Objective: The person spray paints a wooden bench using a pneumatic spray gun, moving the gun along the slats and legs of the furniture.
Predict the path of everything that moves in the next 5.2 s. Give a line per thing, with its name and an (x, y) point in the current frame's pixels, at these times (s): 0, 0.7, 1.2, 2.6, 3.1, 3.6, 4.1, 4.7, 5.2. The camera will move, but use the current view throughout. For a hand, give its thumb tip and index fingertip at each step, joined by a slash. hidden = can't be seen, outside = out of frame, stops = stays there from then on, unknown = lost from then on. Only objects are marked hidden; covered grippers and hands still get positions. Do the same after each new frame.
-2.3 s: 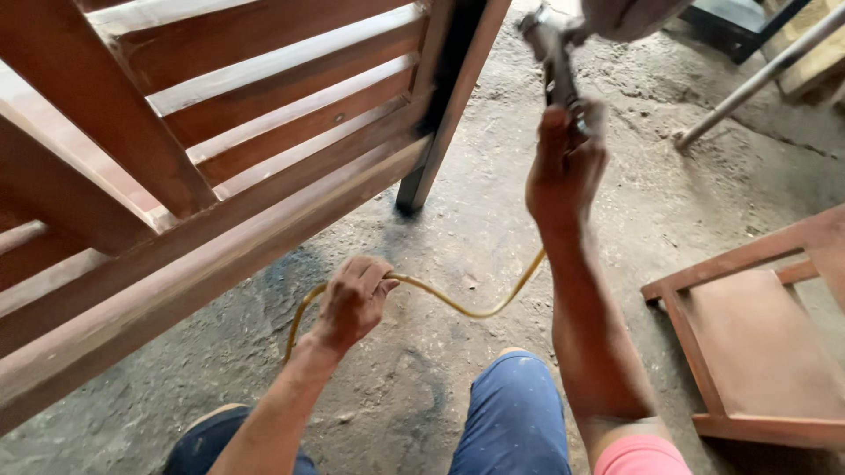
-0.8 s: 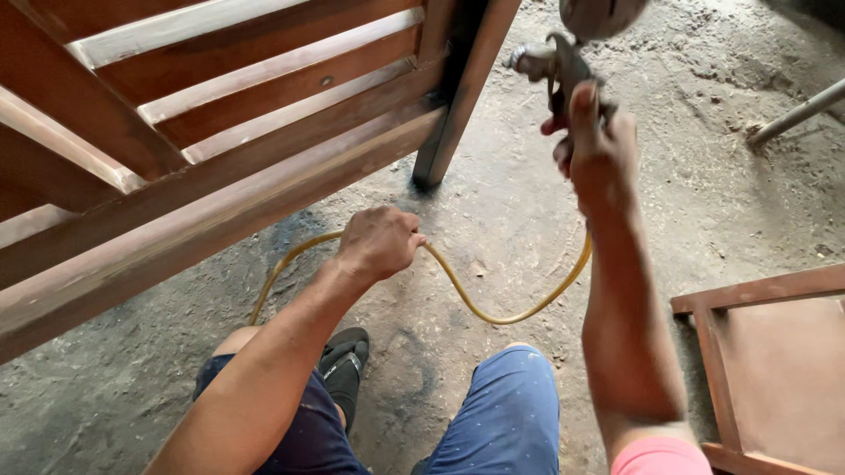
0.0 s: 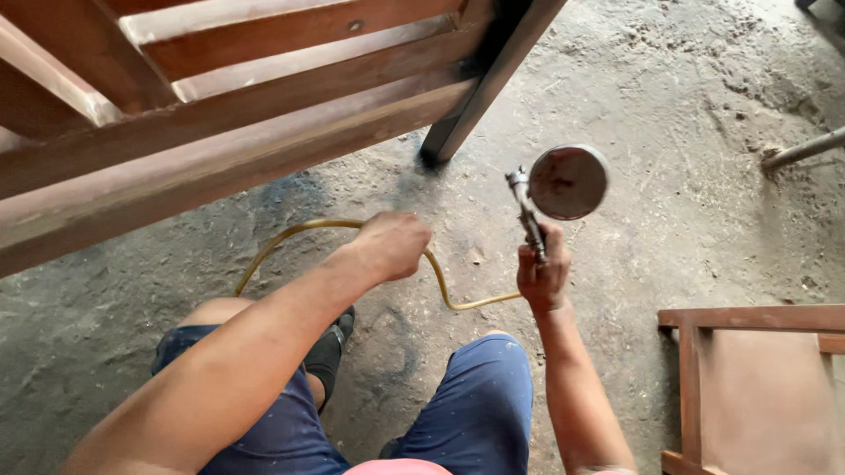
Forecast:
metal spray gun with paint cup: (544, 201) (475, 209) (481, 196) (826, 39) (574, 168) (485, 202) (520, 212) (514, 220) (587, 171)
yellow air hose: (430, 257) (444, 273) (431, 262) (470, 201) (461, 237) (454, 270) (465, 289) (488, 305) (478, 248)
left hand: (407, 250)/(407, 252) (421, 261)/(420, 262) (407, 250)/(409, 249) (454, 189)/(436, 189) (455, 225)/(443, 217) (441, 250)/(435, 253) (485, 249)/(484, 240) (515, 275)/(515, 271) (506, 227)/(472, 218)
right hand: (527, 242)/(536, 229) (474, 240)/(485, 242) (473, 223)/(483, 228) (790, 126)/(774, 123) (551, 220)/(566, 213) (479, 236)/(495, 236) (494, 254)/(497, 251) (500, 272)/(503, 262) (569, 224)/(561, 228)

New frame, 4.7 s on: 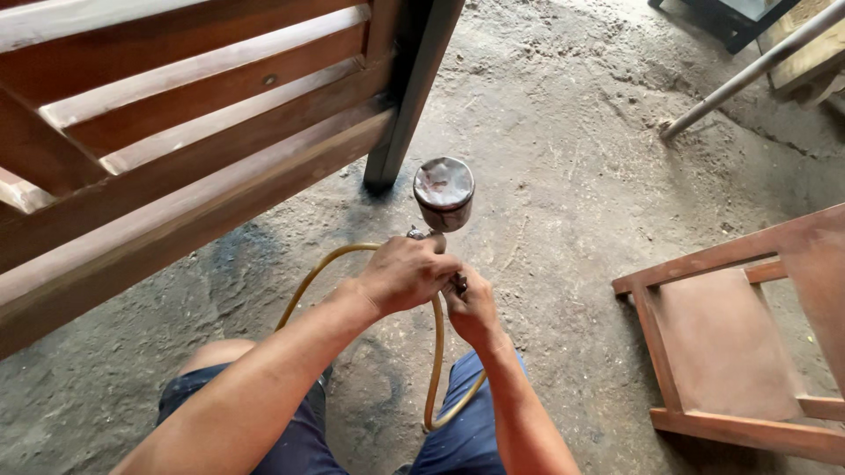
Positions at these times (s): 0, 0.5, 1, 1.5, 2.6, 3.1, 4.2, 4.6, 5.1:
metal spray gun with paint cup: (441, 230) (490, 173) (681, 5) outside (442, 165) (420, 199) (568, 26) (567, 39) (567, 52)
yellow air hose: (437, 310) (415, 261) (432, 231) (419, 220) (401, 260) (400, 274) (393, 212) (393, 193) (393, 212)
left hand: (453, 275)/(453, 273) (433, 235)/(403, 236) (425, 231)/(420, 226) (408, 211)/(393, 217) (397, 248)/(382, 245) (374, 266)/(379, 267) (374, 208)/(364, 208) (375, 194)/(365, 195) (382, 206)/(367, 206)
right hand: (444, 280)/(445, 271) (488, 220)/(487, 228) (675, 50)/(680, 27) (667, 20)/(651, 30) (440, 198)/(455, 200) (422, 227)/(438, 229) (570, 58)/(574, 73) outside (560, 105)/(564, 117)

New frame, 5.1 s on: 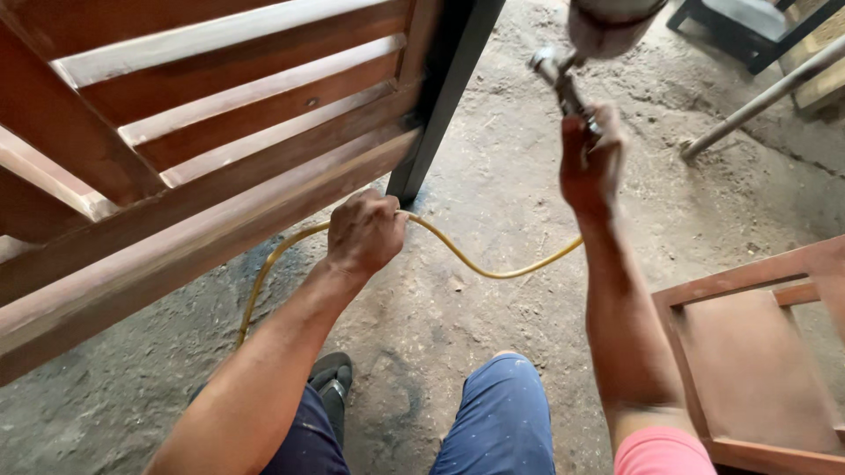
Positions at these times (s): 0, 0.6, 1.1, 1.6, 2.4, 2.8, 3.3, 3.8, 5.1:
metal spray gun with paint cup: (581, 63) (469, 195) (430, 229) (473, 172) (414, 244) (473, 192) (334, 224) outside outside
yellow air hose: (417, 219) (416, 267) (395, 286) (394, 281) (376, 310) (321, 302) outside outside outside
left hand: (406, 214)/(393, 213) (406, 258)/(395, 255) (379, 276)/(372, 277) (373, 266)/(369, 263) (360, 279)/(360, 276) (304, 293)/(294, 292) outside outside outside
right hand: (576, 113)/(580, 125) (469, 225)/(481, 228) (427, 254)/(440, 260) (470, 216)/(465, 224) (405, 264)/(409, 274) (455, 239)/(453, 218) (341, 254)/(341, 273) outside outside

